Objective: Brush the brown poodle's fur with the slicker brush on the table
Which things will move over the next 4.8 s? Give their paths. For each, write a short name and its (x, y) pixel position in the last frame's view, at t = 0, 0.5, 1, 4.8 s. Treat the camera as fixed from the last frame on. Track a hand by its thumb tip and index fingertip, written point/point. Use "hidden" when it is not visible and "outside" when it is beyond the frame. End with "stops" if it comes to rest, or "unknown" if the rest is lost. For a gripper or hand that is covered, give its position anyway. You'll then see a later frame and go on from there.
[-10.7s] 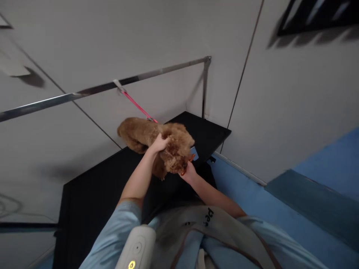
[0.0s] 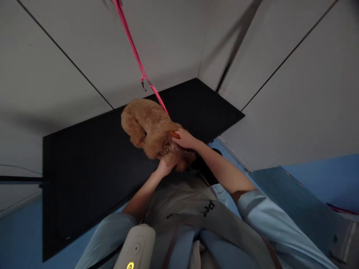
slicker brush with orange handle: (174, 137) (190, 129) (186, 162) (204, 140)
left hand: (173, 152)/(175, 151) (181, 140)/(180, 134) (187, 129)/(183, 128) unknown
right hand: (172, 139)/(175, 141) (187, 130)/(187, 135) (186, 166)/(189, 170) (207, 142)/(209, 142)

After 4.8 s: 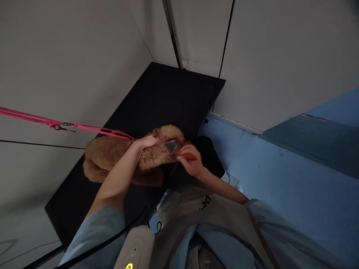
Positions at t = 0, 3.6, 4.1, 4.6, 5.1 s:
slicker brush with orange handle: (177, 150) (192, 140) (175, 146) (186, 139) (181, 137)
right hand: (182, 152)/(184, 150) (192, 149)/(192, 147) (183, 142)/(183, 142) (185, 140)/(186, 139) (184, 137)/(185, 136)

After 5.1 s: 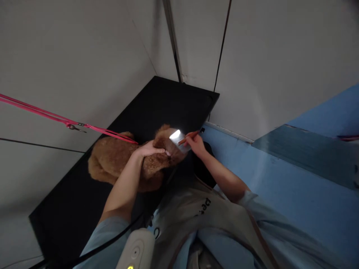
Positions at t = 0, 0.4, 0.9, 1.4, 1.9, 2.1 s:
slicker brush with orange handle: (182, 140) (189, 140) (189, 148) (159, 160) (177, 143) (154, 160)
left hand: (166, 152)/(169, 149) (164, 143)/(166, 148) (169, 141)/(169, 140) (167, 137)/(166, 139) (164, 136)/(163, 136) (164, 134)/(163, 134)
right hand: (184, 139)/(185, 140) (185, 150)/(186, 149) (187, 156)/(188, 156) (167, 158)/(168, 158) (171, 151)/(173, 151) (162, 157)/(164, 157)

